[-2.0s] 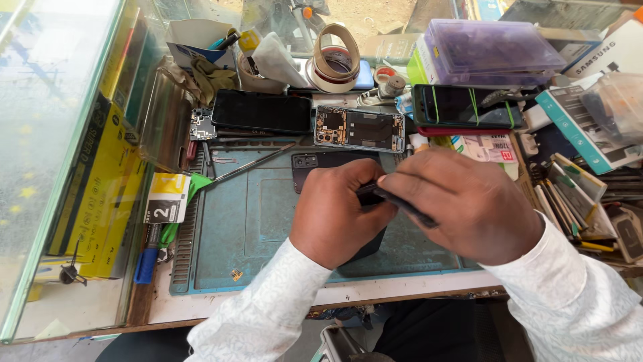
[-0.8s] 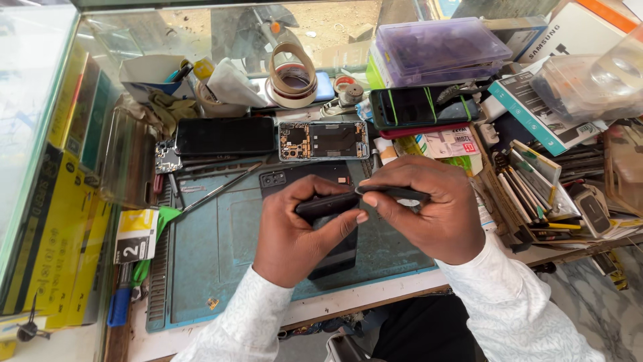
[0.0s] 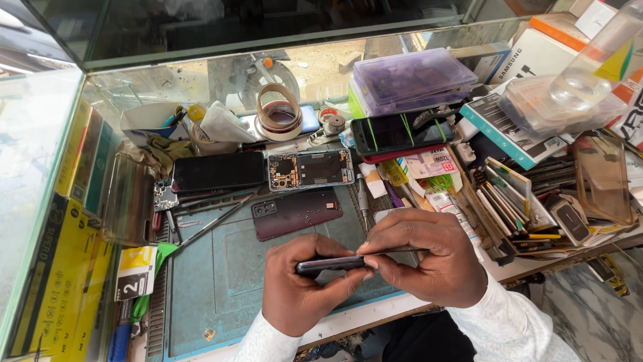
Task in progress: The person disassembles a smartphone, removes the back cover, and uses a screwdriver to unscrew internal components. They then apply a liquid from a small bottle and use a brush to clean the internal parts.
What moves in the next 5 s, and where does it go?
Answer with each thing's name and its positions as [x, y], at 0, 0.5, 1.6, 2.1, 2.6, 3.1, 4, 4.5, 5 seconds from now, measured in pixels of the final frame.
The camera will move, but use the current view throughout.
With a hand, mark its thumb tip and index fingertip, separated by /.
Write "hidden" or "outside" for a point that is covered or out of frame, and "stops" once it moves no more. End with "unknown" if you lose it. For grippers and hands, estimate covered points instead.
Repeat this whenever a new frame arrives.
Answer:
black smartphone with exposed back: [332, 266] [329, 264] [322, 257] [318, 256] [321, 250] [279, 235] [294, 265] [310, 276] [305, 279]
flat black pry tool: [397, 250] [398, 253] [352, 254] [355, 241] [359, 216] [362, 253] [347, 237] [342, 244] [379, 255]
left hand: [362, 275]/[344, 262] [359, 273]/[345, 258] [354, 262]/[339, 253] [345, 255]/[337, 241] [344, 270]/[332, 240] [263, 217]/[275, 209] [271, 254]/[275, 232] [299, 318]/[302, 244] [290, 311]/[294, 253]
right hand: [371, 265]/[367, 249] [373, 267]/[369, 253] [357, 263]/[342, 245] [342, 251]/[334, 235] [343, 227]/[335, 217] [354, 257]/[341, 243] [336, 246]/[328, 237] [333, 248]/[328, 246] [367, 262]/[360, 254]

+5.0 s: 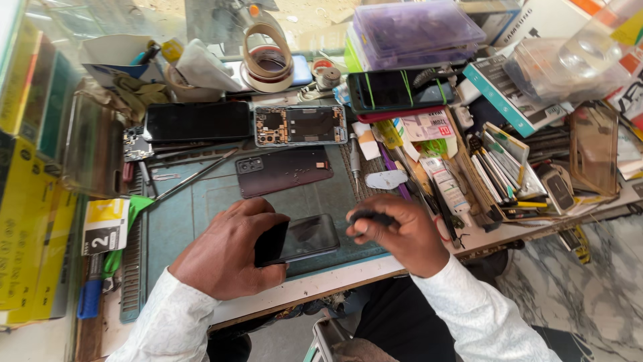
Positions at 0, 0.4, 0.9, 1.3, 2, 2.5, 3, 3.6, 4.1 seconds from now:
flat black pry tool: [373, 218] [364, 237] [360, 232] [357, 234] [351, 228] [347, 228] [347, 229] [352, 235] [350, 235]
left hand: [278, 272]/[284, 214] [278, 266]/[288, 224] [290, 254]/[293, 225] [290, 255]/[293, 225] [285, 252]/[288, 224] [280, 252]/[286, 223] [283, 254]/[286, 222] [283, 256]/[291, 224] [282, 255]/[290, 226]
right hand: [360, 226]/[352, 217] [350, 246]/[342, 238] [349, 240]/[343, 232] [349, 243]/[341, 235] [343, 233]/[337, 223] [343, 231]/[335, 221] [341, 231]/[334, 225] [344, 242]/[334, 232] [344, 244]/[337, 233]

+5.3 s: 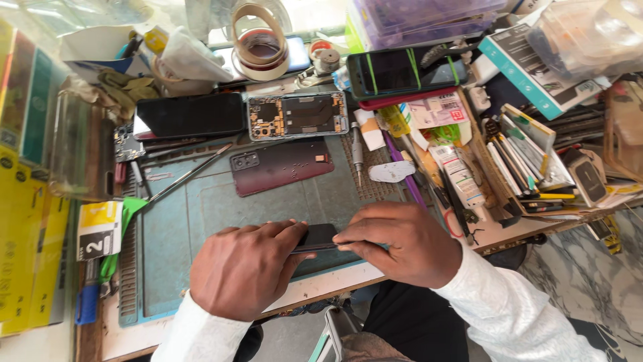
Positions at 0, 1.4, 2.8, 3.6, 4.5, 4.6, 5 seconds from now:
black smartphone with exposed back: [306, 239] [307, 243] [311, 243] [311, 242] [276, 246] [270, 246] [262, 248]
flat black pry tool: [362, 242] [364, 240] [356, 249] [353, 242] [331, 230] [332, 228] [306, 234]
left hand: [310, 255]/[303, 227] [310, 260]/[299, 243] [313, 259]/[295, 249] [314, 257]/[296, 247] [270, 294]/[264, 234] [262, 269]/[259, 229] [258, 257]/[259, 239]
right hand: [352, 250]/[342, 239] [352, 247]/[344, 240] [357, 255]/[342, 242] [340, 250]/[336, 240] [318, 257]/[322, 231] [318, 254]/[321, 229] [289, 247]/[292, 234]

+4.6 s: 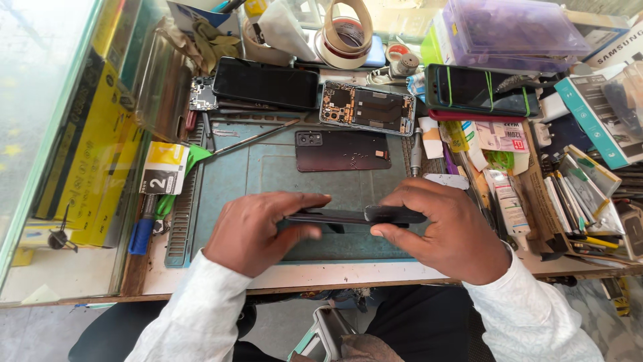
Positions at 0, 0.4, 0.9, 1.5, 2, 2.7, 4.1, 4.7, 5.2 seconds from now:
black smartphone with exposed back: [332, 217] [321, 218] [298, 213] [305, 214] [377, 222] [395, 246] [377, 224] [388, 224] [375, 204]
flat black pry tool: [395, 214] [372, 213] [317, 206] [366, 194] [429, 212] [449, 235] [445, 213] [442, 202] [420, 162]
left hand: [320, 236]/[324, 199] [315, 225]/[318, 209] [314, 223]/[302, 214] [309, 225]/[301, 198] [383, 239]/[382, 221] [391, 258]/[393, 245] [396, 247]/[402, 215] [413, 244]/[401, 227] [403, 217]/[388, 191]
right hand: [376, 235]/[383, 214] [353, 222]/[357, 210] [304, 218]/[309, 206] [344, 208]/[346, 195] [409, 227]/[404, 211] [434, 252]/[426, 240] [424, 236]/[419, 217] [416, 220]/[405, 203] [398, 185]/[385, 168]

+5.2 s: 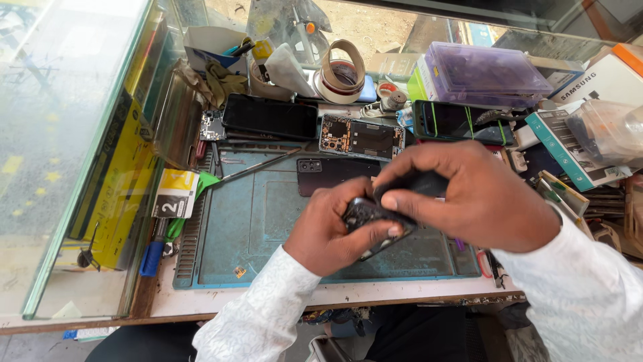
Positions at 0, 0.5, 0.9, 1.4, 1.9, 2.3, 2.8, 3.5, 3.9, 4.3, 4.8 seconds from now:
black smartphone with exposed back: [374, 223] [379, 205] [380, 217] [383, 217] [400, 238] [411, 249] [382, 230] [383, 220] [386, 216] [371, 207] [336, 213]
flat black pry tool: [412, 185] [412, 165] [422, 174] [421, 181] [441, 206] [435, 204] [410, 190] [409, 193] [417, 182] [437, 210] [443, 232]
left hand: [399, 234]/[385, 211] [409, 224]/[367, 172] [372, 219]/[378, 186] [421, 270]/[383, 187] [422, 254]/[386, 210] [433, 261]/[401, 227] [420, 254]/[380, 191] [420, 242]/[380, 188] [424, 242]/[384, 178] [412, 227]/[368, 175] [358, 188]/[331, 164]
right hand: [394, 205]/[382, 191] [391, 182]/[383, 171] [399, 189]/[391, 177] [399, 195]/[391, 183] [418, 221]/[408, 215] [419, 217]/[410, 213] [385, 194]/[375, 184] [389, 197]/[379, 183] [398, 189]/[389, 169] [432, 200]/[423, 185] [434, 231]/[435, 219]

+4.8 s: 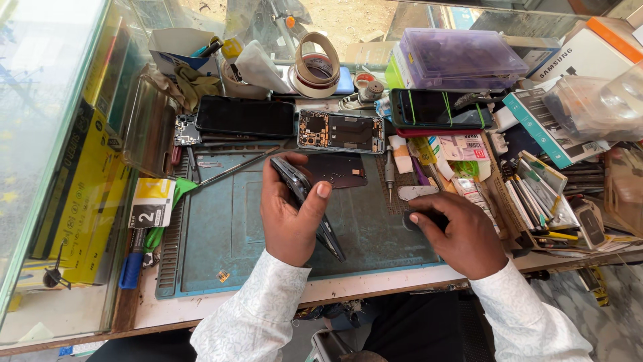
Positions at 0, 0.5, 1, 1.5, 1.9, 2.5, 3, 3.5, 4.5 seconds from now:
black smartphone with exposed back: [309, 209] [308, 208] [302, 209] [305, 209] [305, 207] [306, 206] [307, 206] [307, 206] [294, 206]
flat black pry tool: [422, 218] [391, 217] [388, 206] stops
left hand: [328, 183]/[302, 160] [305, 165]/[292, 163] [298, 161]/[289, 162] [299, 160]/[292, 162] [260, 160]/[291, 164] [320, 182]/[297, 159] [313, 179]/[297, 161] [312, 181]/[296, 161] [295, 181]/[270, 171]
right hand: [413, 218]/[414, 206] [373, 221]/[380, 209] [338, 223]/[319, 201] [329, 232]/[315, 216] [324, 230]/[311, 214] [334, 221]/[314, 211] [334, 215]/[314, 211] [337, 212]/[317, 223] [344, 247]/[343, 239]

